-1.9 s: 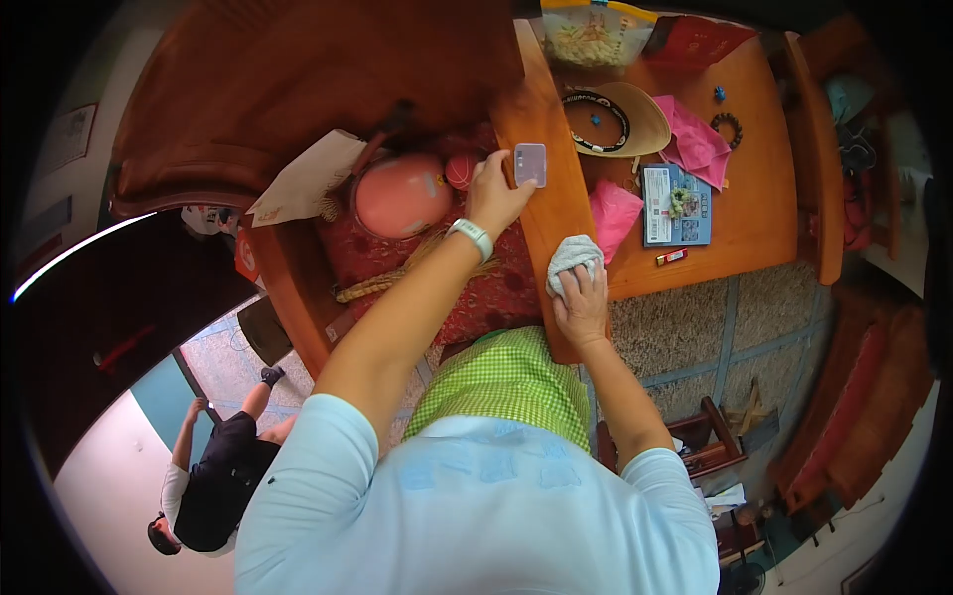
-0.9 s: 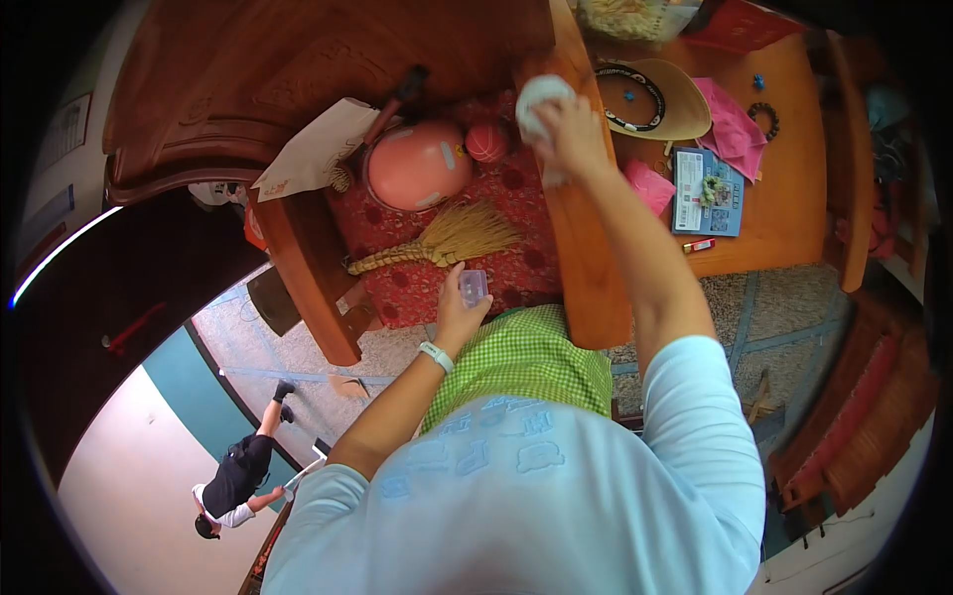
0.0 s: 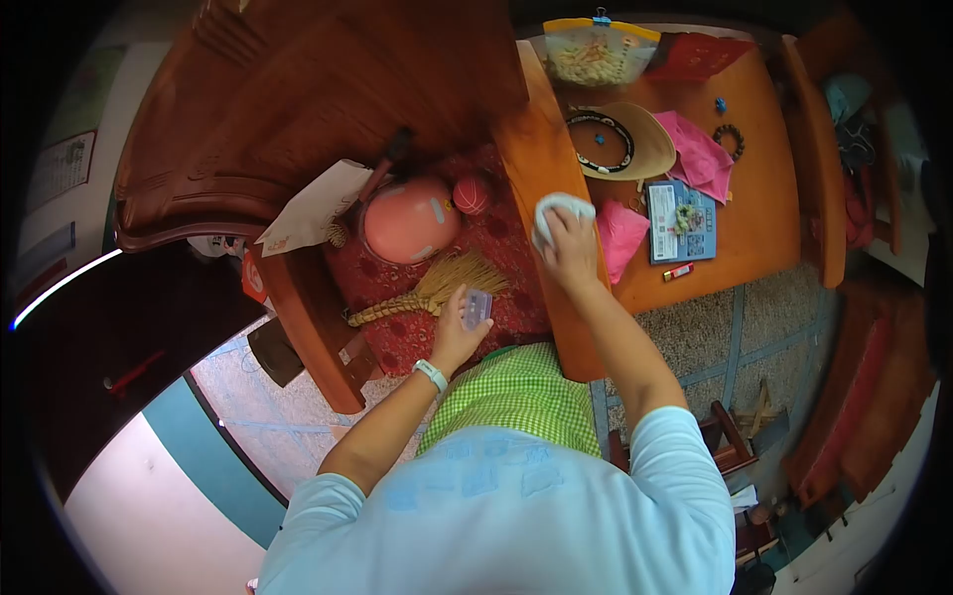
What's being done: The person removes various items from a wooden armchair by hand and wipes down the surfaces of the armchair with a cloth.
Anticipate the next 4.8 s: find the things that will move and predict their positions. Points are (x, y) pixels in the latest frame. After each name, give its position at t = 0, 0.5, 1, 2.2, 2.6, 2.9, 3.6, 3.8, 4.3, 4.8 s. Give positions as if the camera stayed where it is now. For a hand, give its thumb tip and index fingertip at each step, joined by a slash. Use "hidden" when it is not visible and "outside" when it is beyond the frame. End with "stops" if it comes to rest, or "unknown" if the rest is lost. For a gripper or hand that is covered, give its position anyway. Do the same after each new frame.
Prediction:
white cleaning cloth: (560, 216) (548, 90) (544, 117) (559, 343) (518, 383) (300, 324) (382, 431) (404, 403) (380, 372) (359, 363)
small clear plastic box: (476, 308) (455, 321) (481, 277) (547, 153) stops
left hand: (487, 320)/(460, 283) (465, 328)/(440, 300) (492, 288)/(472, 249) (412, 400)/(404, 387) (354, 402)/(339, 402) (366, 416)/(351, 413) (312, 384)/(306, 378) (319, 362)/(310, 357) stops
right hand: (552, 236)/(550, 210) (551, 62)/(548, 54) (548, 110)/(550, 93) (559, 361)/(565, 339) (517, 388)/(511, 367) (301, 331)/(296, 312) (378, 429)/(376, 426) (401, 404)/(402, 394) (379, 370)/(382, 362) (344, 355)/(345, 351)

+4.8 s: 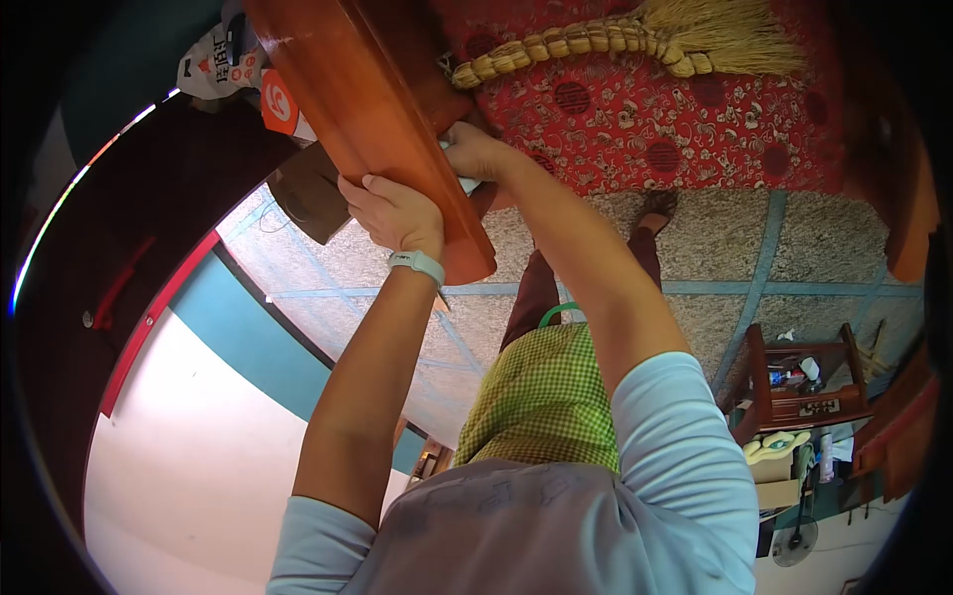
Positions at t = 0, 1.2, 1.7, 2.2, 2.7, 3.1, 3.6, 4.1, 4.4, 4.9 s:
white cleaning cloth: (463, 178) (515, 268) (509, 206) (561, 281) (558, 338) (563, 337) (562, 338) (502, 297) (502, 259) (483, 214)
left hand: (368, 173)/(343, 177) (366, 170)/(341, 175) (365, 173)/(341, 175) (366, 174)/(340, 178) (443, 370)/(436, 340) (443, 441)/(439, 428) (487, 408)/(489, 389) (464, 425)/(469, 417) (450, 241)/(455, 238) (428, 217)/(429, 209)
right hand: (429, 162)/(427, 157) (522, 257)/(526, 245) (509, 201)/(511, 186) (562, 269)/(555, 265) (577, 336)/(566, 313) (570, 334)/(563, 315) (573, 336)/(570, 315) (510, 295)/(511, 282) (505, 257)/(508, 246) (481, 205)/(487, 197)

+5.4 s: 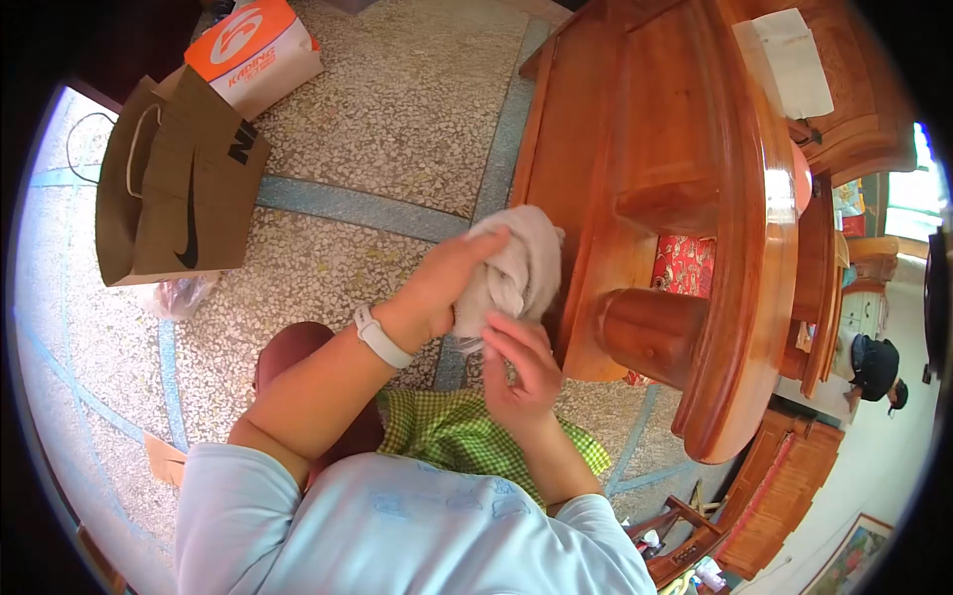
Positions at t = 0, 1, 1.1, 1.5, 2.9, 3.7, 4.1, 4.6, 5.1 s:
white cleaning cloth: (511, 272) (582, 197) (576, 201) (510, 280) (604, 381) (474, 200) (636, 158) (627, 23) (605, 190)
left hand: (509, 229)/(520, 241) (638, 262)/(652, 260) (639, 257)/(640, 259) (505, 266)/(518, 239) (609, 436)/(636, 438) (470, 137)/(492, 139) (632, 189)/(623, 153) (638, 36)/(610, 10) (602, 227)/(597, 159)
right hand: (481, 337)/(485, 315) (713, 461)/(744, 404) (714, 466)/(743, 406) (654, 438)/(722, 398) (667, 469)/(720, 422) (771, 428)/(796, 395) (765, 391)/(780, 347) (772, 397)/(770, 378) (788, 407)/(773, 371)

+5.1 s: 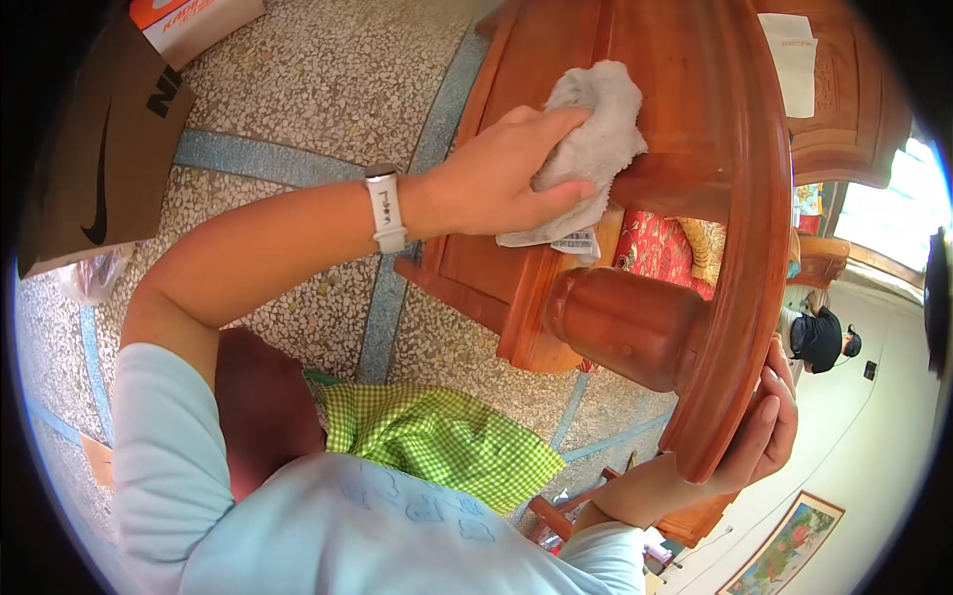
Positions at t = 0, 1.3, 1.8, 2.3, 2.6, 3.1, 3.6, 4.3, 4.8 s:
white cleaning cloth: (588, 149) (586, 235) (521, 238) (550, 101) (520, 38) (449, 259) (517, 96) (503, 199) (647, 56)
left hand: (582, 191)/(581, 113) (613, 228)/(632, 202) (512, 293)/(519, 223) (562, 144)/(556, 116) (548, 43)/(543, 53) (453, 305)/(463, 266) (553, 113)/(546, 114) (533, 153)/(543, 160) (680, 44)/(681, 57)
right hand: (782, 405)/(764, 367) (774, 397)/(756, 360) (781, 407)/(762, 372) (736, 457)/(762, 440) (756, 437)/(784, 440) (778, 416)/(766, 377) (778, 391)/(798, 345) (752, 364)/(747, 322) (758, 382)/(754, 313)

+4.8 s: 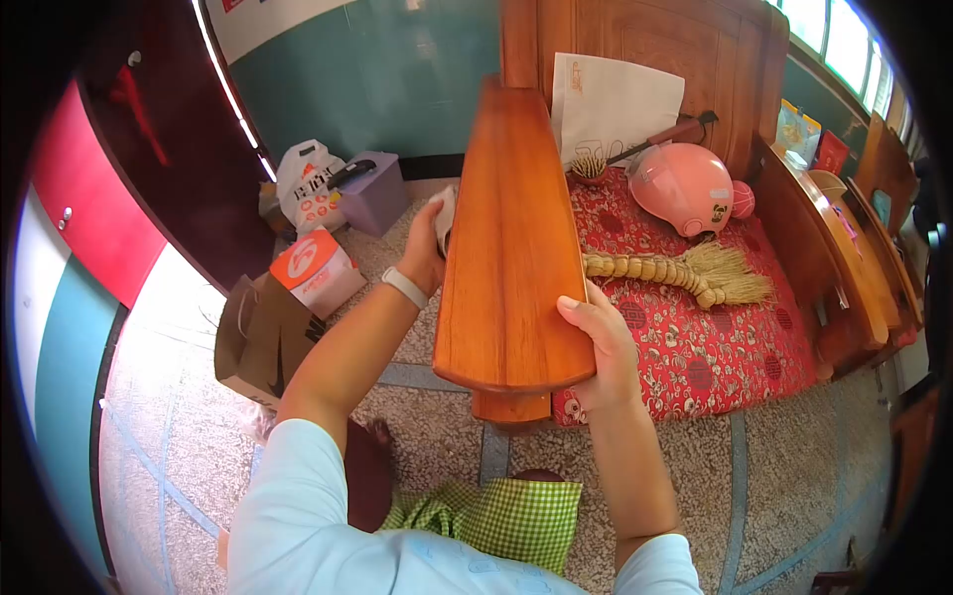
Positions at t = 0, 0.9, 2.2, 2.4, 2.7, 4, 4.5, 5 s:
white cleaning cloth: (445, 217) (484, 220) (483, 157) (472, 200) (496, 206) (461, 93) (476, 105) (467, 224)
left hand: (444, 200)/(470, 197) (471, 254)/(481, 229) (482, 169)/(491, 154) (465, 233)/(466, 216) (486, 243)/(487, 224) (466, 98)/(468, 93) (465, 90)/(479, 86) (456, 259)/(462, 230)
right hand: (570, 299)/(556, 265) (578, 269)/(586, 288) (613, 278)/(613, 305) (612, 271)/(604, 295) (612, 276)/(606, 302) (640, 313)/(655, 334) (585, 258)/(581, 294) (599, 270)/(604, 304)

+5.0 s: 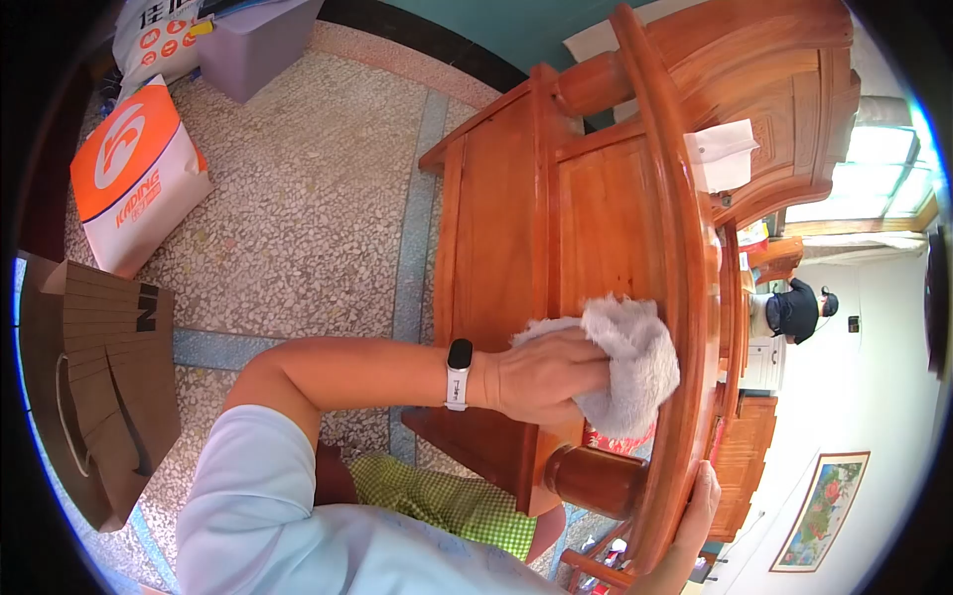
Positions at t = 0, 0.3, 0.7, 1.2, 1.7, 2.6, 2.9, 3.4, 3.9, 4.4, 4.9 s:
white cleaning cloth: (625, 361) (491, 180) (500, 199) (497, 102) (381, 227) (394, 183) (470, 130) (486, 90) (422, 261) (456, 135) (581, 127)
left hand: (593, 407)/(624, 376) (514, 200)/(507, 170) (518, 218)/(511, 192) (508, 118)/(499, 115) (398, 198)/(400, 210) (401, 158)/(401, 162) (475, 114)/(475, 110) (512, 82)/(502, 74) (439, 232)/(432, 236) (444, 122)/(459, 129) (573, 126)/(601, 123)
right hand: (708, 460)/(688, 467) (709, 464)/(692, 467) (693, 468)/(681, 465) (702, 455)/(681, 462) (701, 459)/(681, 462) (697, 459)/(680, 461) (697, 458)/(681, 460) (700, 443)/(681, 446) (702, 439)/(682, 439) (714, 463)/(693, 456) (708, 463)/(692, 460)

